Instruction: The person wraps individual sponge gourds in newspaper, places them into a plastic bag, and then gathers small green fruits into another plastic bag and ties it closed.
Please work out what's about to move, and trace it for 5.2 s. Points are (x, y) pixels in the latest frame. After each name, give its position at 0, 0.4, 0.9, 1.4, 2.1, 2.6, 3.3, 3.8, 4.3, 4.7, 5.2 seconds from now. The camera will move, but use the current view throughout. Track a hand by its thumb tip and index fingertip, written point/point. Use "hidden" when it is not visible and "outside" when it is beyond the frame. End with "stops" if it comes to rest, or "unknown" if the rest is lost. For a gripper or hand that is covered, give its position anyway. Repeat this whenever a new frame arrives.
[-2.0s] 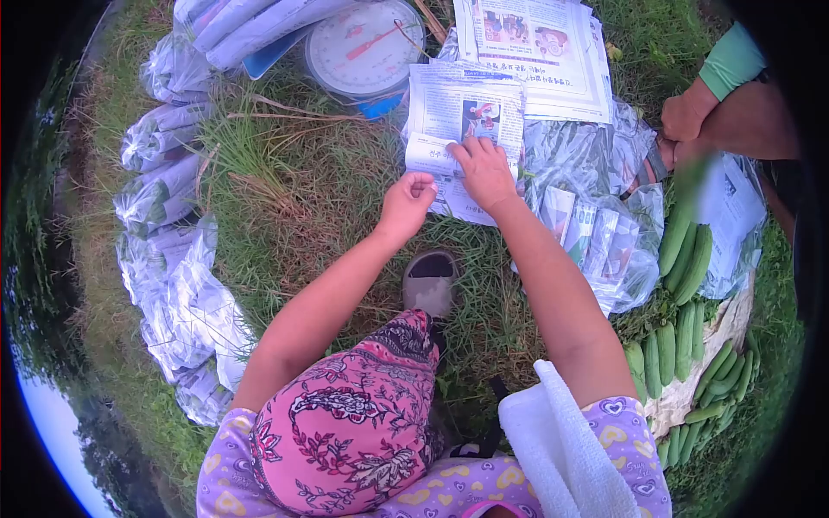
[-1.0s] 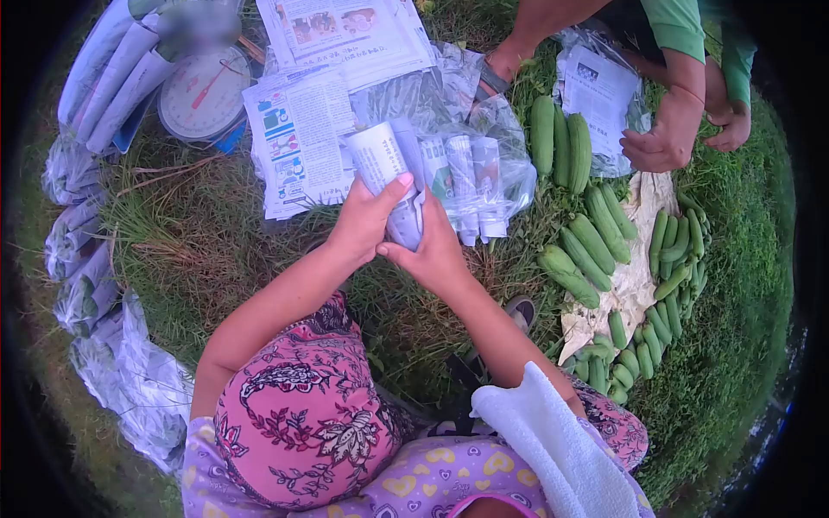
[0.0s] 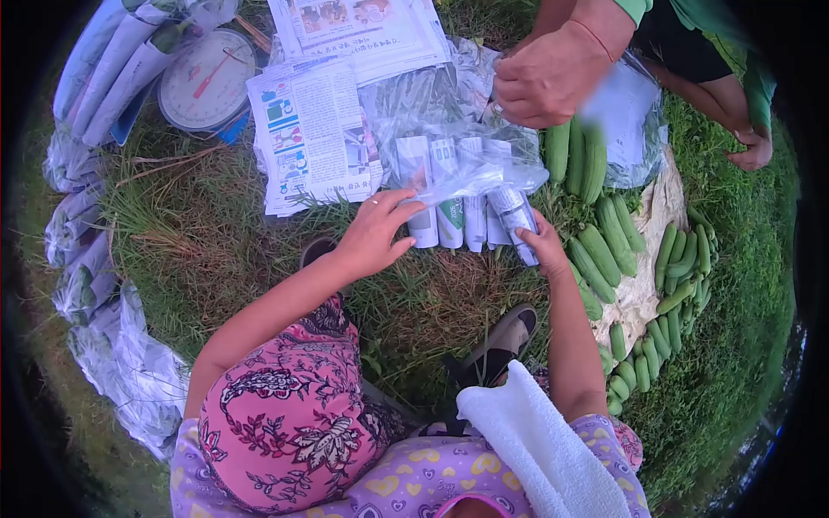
newspaper-wrapped sponge gourd: (517, 221) (448, 270) (522, 181) stops
green sponge gourd: hidden hidden hidden hidden hidden hidden (625, 391) (625, 391) (632, 378) (667, 388) (720, 356)
left hand: (410, 241)/(419, 204) (407, 210)/(420, 186) (413, 215)/(428, 200) (396, 222)/(412, 198) (322, 287)/(318, 256) (199, 299)/(192, 272) (362, 357)/(364, 293) (328, 365)/(319, 314) (298, 364)/(266, 313) (330, 382)/(301, 328) (216, 433)/(194, 369)
right hand: (516, 232)/(517, 210) (463, 288)/(455, 266) (522, 200)/(521, 186) (521, 202)/(539, 189) (593, 382)/(604, 346) (589, 442)/(609, 404) (632, 395)/(632, 389) (617, 381)/(619, 377) (626, 389)/(634, 385) (675, 414)/(675, 415) (738, 362)/(737, 337)

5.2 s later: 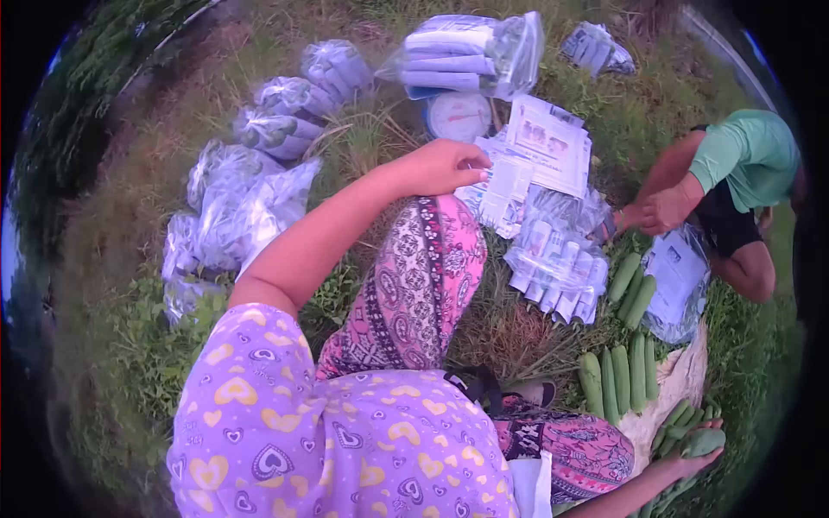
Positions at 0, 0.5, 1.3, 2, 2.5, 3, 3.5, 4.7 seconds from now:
green sponge gourd: (701, 443) (719, 365) (703, 390) (696, 401) (686, 389) (586, 342) (637, 336) (485, 198)
loose crumpled clear plastic bag: (266, 207) (268, 211) (259, 190) (274, 207) (276, 202) (280, 194) stops
left hand: (481, 177)/(482, 166) (248, 209)/(229, 194) (215, 200)/(216, 203) (238, 206)/(235, 205) (265, 207)/(256, 180) (484, 200)/(501, 193) (469, 209)/(478, 204) (461, 202)/(462, 201)
right hand: (718, 443)/(719, 422) (729, 353)/(720, 338) (733, 379)/(724, 362) (731, 397)/(720, 380) (722, 386)/(708, 367) (591, 324)/(585, 323) (639, 329)/(639, 322) (495, 213)/(492, 212)

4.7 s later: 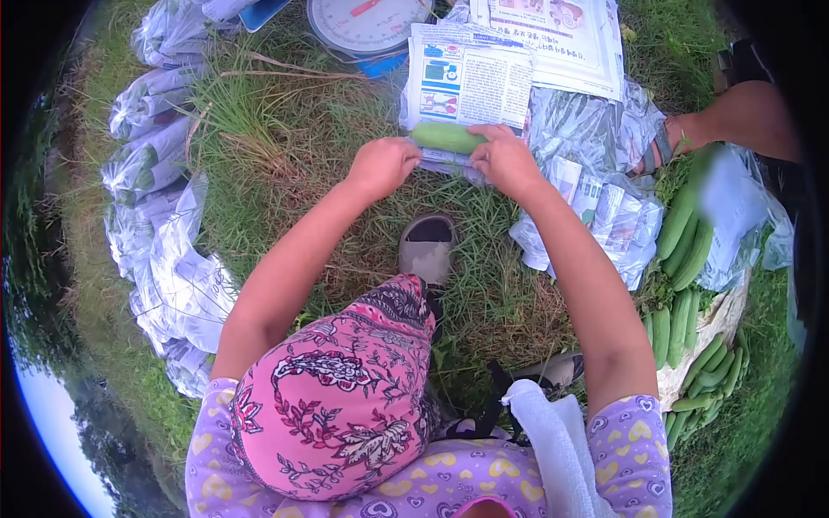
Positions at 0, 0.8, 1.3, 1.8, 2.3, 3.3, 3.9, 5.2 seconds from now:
green sponge gourd: (456, 139) (459, 137) (462, 131) (464, 128) (455, 161) (568, 318) (571, 240) (583, 234)
newspaper sheet with blue graphics: (468, 93) (469, 98) (468, 94) (468, 97) (455, 159) (568, 317) (570, 238) (583, 234)
left hand: (415, 162)/(417, 156) (432, 150)/(430, 148) (441, 127)/(441, 123) (445, 136)/(440, 128) (447, 136)/(458, 134) (550, 276)/(568, 233) (562, 239)/(570, 223) (519, 227)/(537, 216)
right hand: (480, 164)/(475, 162) (479, 156)/(478, 150) (486, 124)/(485, 119) (469, 133)/(459, 118) (456, 163)/(454, 155) (558, 353)/(580, 326) (556, 267)/(582, 255) (582, 341)/(584, 316)

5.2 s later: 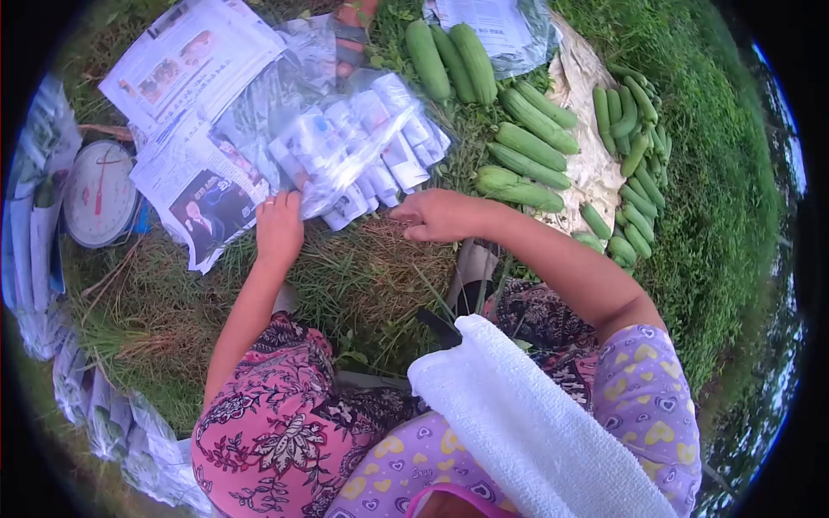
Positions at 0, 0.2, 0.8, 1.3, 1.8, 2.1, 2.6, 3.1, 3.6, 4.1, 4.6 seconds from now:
green sponge gourd: hidden hidden (626, 227) (626, 227) (626, 227) (624, 213) (615, 149) (204, 173) (215, 225) (211, 224) (194, 226)
left hand: (294, 217)/(295, 197) (293, 228)/(287, 188) (170, 248)/(179, 172) (168, 259)/(173, 197) (212, 215)/(225, 159) (203, 222)/(204, 172) (192, 284)/(183, 252) (211, 272)/(206, 250) (205, 270)/(207, 263) (211, 272)/(211, 265) (210, 266)/(209, 261)
right hand: (411, 238)/(399, 217) (598, 202)/(588, 182) (634, 260)/(630, 258) (634, 242)/(643, 238) (633, 217)/(633, 208) (632, 215)/(644, 207) (661, 156)/(641, 139) (176, 195)/(174, 176) (217, 233)/(197, 223) (208, 164)/(212, 157) (196, 159)/(191, 143)

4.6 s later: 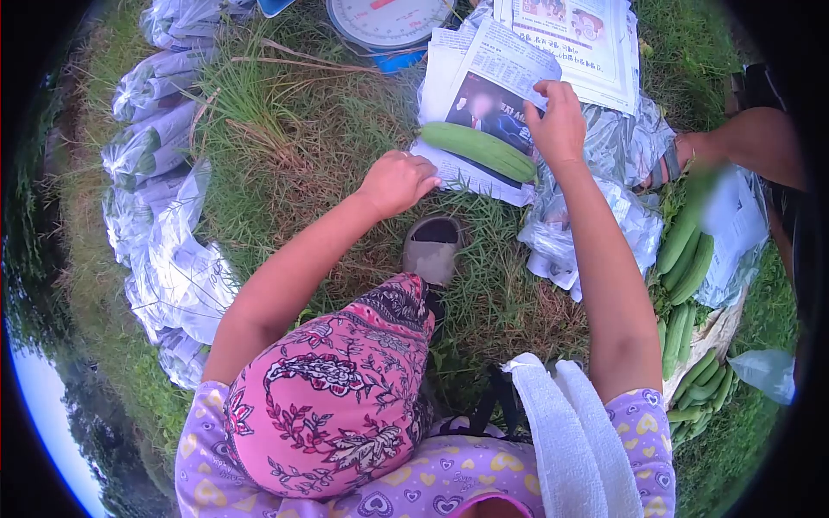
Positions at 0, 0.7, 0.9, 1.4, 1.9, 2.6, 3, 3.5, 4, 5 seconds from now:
green sponge gourd: (478, 150) (477, 131) (479, 131) (479, 136) (476, 148) (482, 147) (465, 141) (452, 151) (474, 171) (472, 163)
newspaper sheet with dark portrait advert: (490, 110) (489, 109) (488, 108) (490, 108) (482, 114) (483, 112) (479, 114) (478, 139) (510, 151) (476, 151)
left hand: (432, 181)/(431, 174) (424, 157)/(429, 150) (431, 155)/(435, 147) (445, 165)/(446, 162) (444, 167)/(447, 163) (446, 141)/(452, 132) (467, 177)/(460, 179) (449, 165)/(460, 139) (474, 164)/(479, 144) (470, 144)/(473, 132)
right hand: (527, 104)/(539, 90) (490, 142)/(505, 122) (491, 137)/(506, 122) (491, 143)/(506, 130) (485, 162)/(493, 138) (464, 174)/(461, 168) (472, 161)/(473, 134) (452, 176)/(461, 158) (544, 180)/(596, 159) (483, 217)/(517, 180)

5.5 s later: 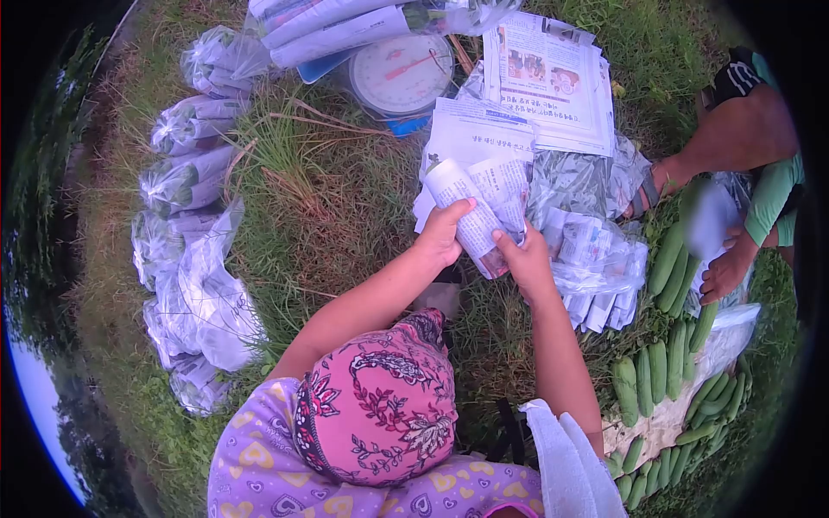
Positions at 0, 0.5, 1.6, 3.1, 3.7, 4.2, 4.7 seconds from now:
green sponge gourd: (469, 218) (465, 205) (448, 216) (308, 126) (288, 126) (419, 268) (439, 275)
newspaper sheet with dark portrait advert: (481, 211) (482, 199) (451, 222) (313, 128) (291, 128) (423, 272) (440, 280)
large clear plastic bag full of wrapped gourds: (363, 19) (363, 19) (363, 19) outside (350, 11) (366, 12) (371, 18)
left hand: (473, 201)/(475, 191) (475, 205)/(478, 191) (451, 187)/(460, 182) (293, 92)/(303, 75) (274, 97)/(282, 82) (408, 238)/(425, 217) (441, 250)/(454, 228)
right hand: (492, 235)/(497, 215) (469, 237)/(485, 198) (447, 257)/(461, 208) (375, 72)/(383, 51) (378, 111)/(344, 91) outside outside

